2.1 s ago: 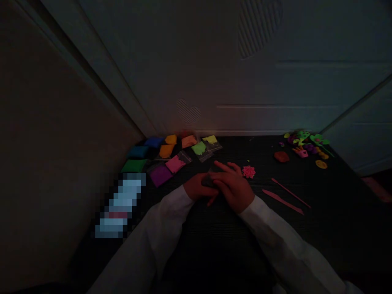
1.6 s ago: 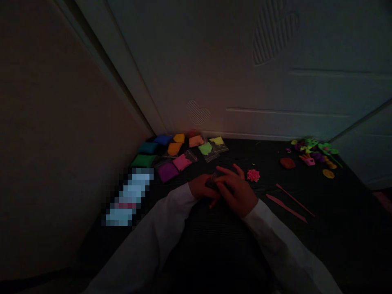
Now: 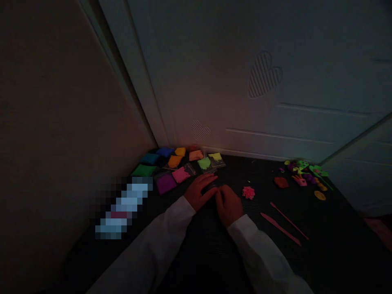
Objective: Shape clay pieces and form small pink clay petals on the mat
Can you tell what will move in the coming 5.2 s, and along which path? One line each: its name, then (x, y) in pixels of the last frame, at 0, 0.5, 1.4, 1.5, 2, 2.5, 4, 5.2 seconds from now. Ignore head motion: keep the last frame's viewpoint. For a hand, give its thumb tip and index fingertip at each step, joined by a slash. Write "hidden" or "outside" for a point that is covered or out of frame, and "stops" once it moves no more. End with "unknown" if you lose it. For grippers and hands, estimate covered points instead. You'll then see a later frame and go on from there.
clear bag of dark clay: (214, 185) (215, 187) (215, 183) (215, 182) (220, 180) (219, 180) (215, 186) (216, 184)
left hand: (215, 193)/(219, 179) (215, 188)/(218, 183) (210, 185)/(213, 181) (210, 185)/(213, 183) (214, 189)/(219, 189) (212, 188)/(215, 188) (214, 187)/(216, 183) (216, 186)/(216, 174)
right hand: (220, 191)/(218, 195) (219, 191)/(217, 197) (219, 187)/(219, 183) (219, 186)/(220, 181) (222, 187)/(223, 171) (220, 186)/(223, 171) (218, 190)/(219, 193) (225, 184)/(224, 185)

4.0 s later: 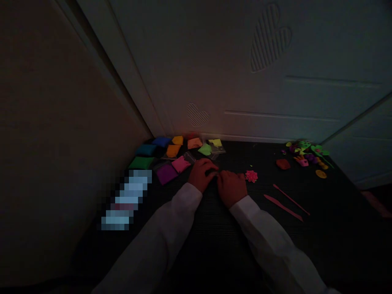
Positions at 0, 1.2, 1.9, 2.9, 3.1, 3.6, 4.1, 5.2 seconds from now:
left hand: (216, 173)/(218, 169) (218, 172)/(218, 160) (212, 165)/(210, 162) (216, 173)/(218, 166) (217, 173)/(218, 165) (217, 175)/(217, 167) (216, 177)/(214, 164) (215, 178)/(215, 164)
right hand: (220, 175)/(221, 179) (227, 169)/(225, 171) (221, 174)/(222, 173) (222, 173)/(219, 172) (223, 173)/(221, 167) (223, 173)/(220, 170) (223, 173)/(225, 164) (224, 173)/(223, 167)

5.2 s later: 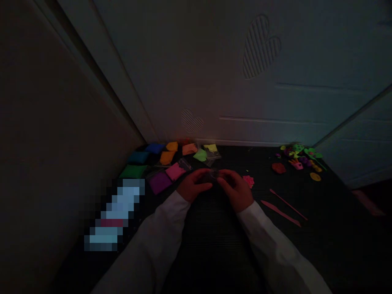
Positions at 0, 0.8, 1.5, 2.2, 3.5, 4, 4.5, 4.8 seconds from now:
clear bag of dark clay: (212, 176) (214, 181) (212, 181) (214, 183) (233, 156) stops
clear bag of pink clay: (176, 171) (176, 171) (176, 171) (176, 171) (209, 175) (212, 169) (206, 174) (209, 172)
left hand: (211, 186)/(211, 171) (211, 180)/(212, 177) (208, 178)/(210, 176) (212, 180)/(212, 181) (209, 183)/(210, 164) (214, 181)/(214, 180) (211, 186)/(211, 188) (208, 183)/(207, 180)
right hand: (220, 180)/(219, 174) (220, 182)/(217, 179) (219, 181)/(219, 181) (218, 184)/(217, 184) (219, 179)/(217, 179) (216, 184)/(215, 183) (219, 178)/(219, 177) (221, 177)/(221, 177)

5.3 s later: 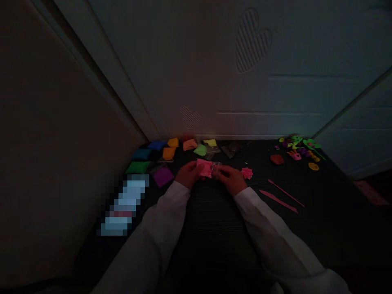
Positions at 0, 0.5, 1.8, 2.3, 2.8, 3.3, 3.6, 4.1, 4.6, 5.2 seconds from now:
clear bag of pink clay: (207, 168) (210, 169) (209, 173) (209, 173) (209, 173) (209, 171) (209, 171) (210, 172) (210, 172) (194, 163)
left hand: (205, 165)/(205, 165) (206, 168)/(205, 159) (208, 170)/(205, 166) (208, 170)/(205, 165) (208, 171)/(206, 166) (207, 170)/(205, 164) (208, 170)/(203, 163) (210, 173)/(205, 164) (209, 171)/(204, 164) (192, 161)/(191, 157)
right hand: (215, 174)/(212, 168) (219, 173)/(213, 169) (214, 178)/(210, 169) (214, 179)/(211, 171) (213, 179)/(211, 175) (216, 176)/(214, 171) (215, 176)/(215, 170) (214, 176)/(215, 176) (214, 178)/(211, 174) (247, 154)/(241, 155)

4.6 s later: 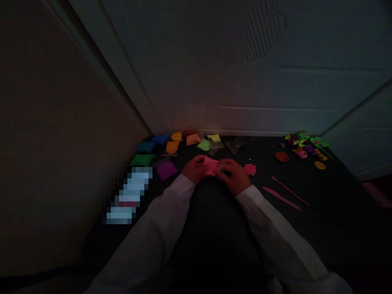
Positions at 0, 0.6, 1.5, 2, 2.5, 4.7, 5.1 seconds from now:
clear bag of pink clay: (213, 167) (197, 157) (195, 157) (196, 156) (192, 156) stops
small pink clay piece: hidden (248, 149) (224, 169) (217, 181) (222, 182) hidden hidden
left hand: (212, 166)/(207, 159) (195, 155)/(194, 151) (195, 156)/(188, 146) (200, 162)/(200, 154) (204, 171)/(205, 169) unknown
right hand: (217, 173)/(214, 169) (252, 149)/(246, 150) (225, 163)/(224, 172) (221, 182)/(214, 184) (221, 186)/(218, 179) (205, 182)/(206, 166) (191, 180)/(199, 155)

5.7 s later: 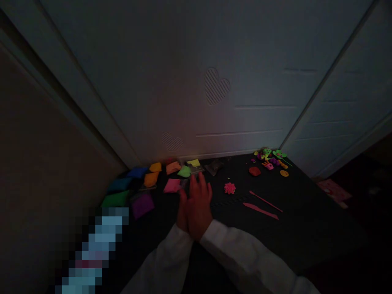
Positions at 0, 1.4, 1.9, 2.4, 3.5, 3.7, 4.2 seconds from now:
small pink clay piece: hidden (201, 196) (200, 197) (203, 196) (204, 200) (202, 202) (200, 209)
left hand: (186, 190)/(198, 179) (198, 198)/(200, 187) (200, 199)/(199, 186) (198, 194)/(198, 190) (195, 190)/(198, 187) (196, 191)/(199, 188) (189, 186)/(193, 185)
right hand: (190, 193)/(194, 175) (204, 201)/(203, 197) (203, 204)/(200, 196) (205, 200)/(203, 195) (206, 198)/(203, 202) (202, 203)/(202, 201) (200, 211)/(203, 210)

